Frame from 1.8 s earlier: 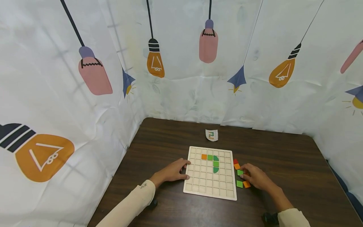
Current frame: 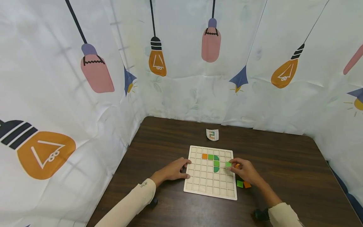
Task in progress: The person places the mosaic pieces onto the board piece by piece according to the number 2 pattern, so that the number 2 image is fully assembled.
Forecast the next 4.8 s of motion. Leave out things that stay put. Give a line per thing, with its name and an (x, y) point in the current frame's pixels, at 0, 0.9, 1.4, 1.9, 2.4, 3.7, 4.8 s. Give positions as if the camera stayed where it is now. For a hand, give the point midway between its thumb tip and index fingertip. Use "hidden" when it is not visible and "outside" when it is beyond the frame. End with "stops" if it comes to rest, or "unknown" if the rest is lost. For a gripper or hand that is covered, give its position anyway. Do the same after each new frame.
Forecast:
light green square tile: (229, 165) (219, 166) (215, 167) (212, 168) stops
right hand: (225, 168) (215, 169) (212, 170) (208, 170) (207, 171) (206, 172) (219, 173)

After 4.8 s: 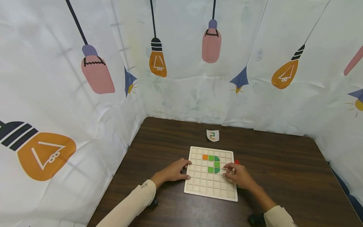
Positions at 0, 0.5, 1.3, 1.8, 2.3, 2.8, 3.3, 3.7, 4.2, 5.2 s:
right hand: (219, 173) (232, 166) (236, 160) (235, 162) (234, 162) (234, 162) (234, 162) (234, 162) (235, 164) (237, 164)

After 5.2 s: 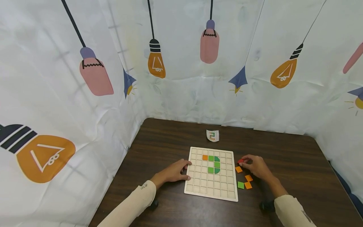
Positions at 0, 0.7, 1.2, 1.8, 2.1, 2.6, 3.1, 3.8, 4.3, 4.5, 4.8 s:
red quarter-circle tile: (241, 161) (234, 161) (229, 163) (220, 165) (217, 166) (213, 166) (209, 166) (205, 168) stops
right hand: (237, 164) (231, 164) (225, 166) (217, 168) (212, 169) (208, 169) (204, 169) (200, 171) stops

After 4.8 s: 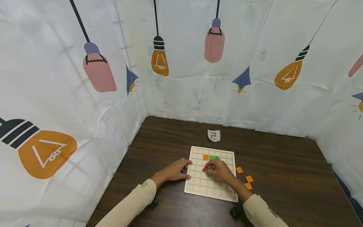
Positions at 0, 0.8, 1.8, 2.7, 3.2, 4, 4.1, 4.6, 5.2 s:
light green square tile: (241, 187) (241, 187) (241, 187) (241, 187) (241, 185) (241, 180) (239, 180) (235, 176) (227, 174)
right hand: (200, 172) (202, 174) (230, 181) (238, 189) (238, 188) (238, 184) (237, 183) (232, 180) (225, 178)

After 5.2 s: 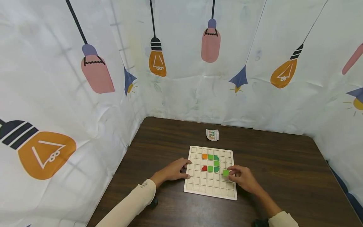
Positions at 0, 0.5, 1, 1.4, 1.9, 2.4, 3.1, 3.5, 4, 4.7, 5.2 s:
light green square tile: (226, 173) (220, 173) (215, 173) (212, 174) (210, 174) (206, 174) stops
right hand: (223, 176) (217, 176) (212, 176) (208, 177) (206, 177) (203, 177) (200, 178) (200, 177) (201, 178) (200, 178) (214, 180)

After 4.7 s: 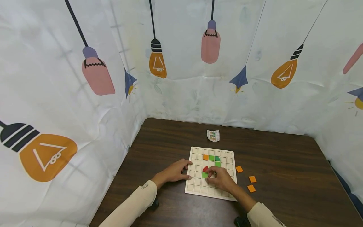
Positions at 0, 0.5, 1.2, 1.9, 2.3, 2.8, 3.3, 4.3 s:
orange square tile: (251, 189) (251, 189) (251, 189) (254, 189) (254, 189) (254, 186) (254, 183) (247, 179)
right hand: (201, 179) (215, 181) (240, 189) (249, 192) (249, 191) (249, 190) (250, 188) (244, 182)

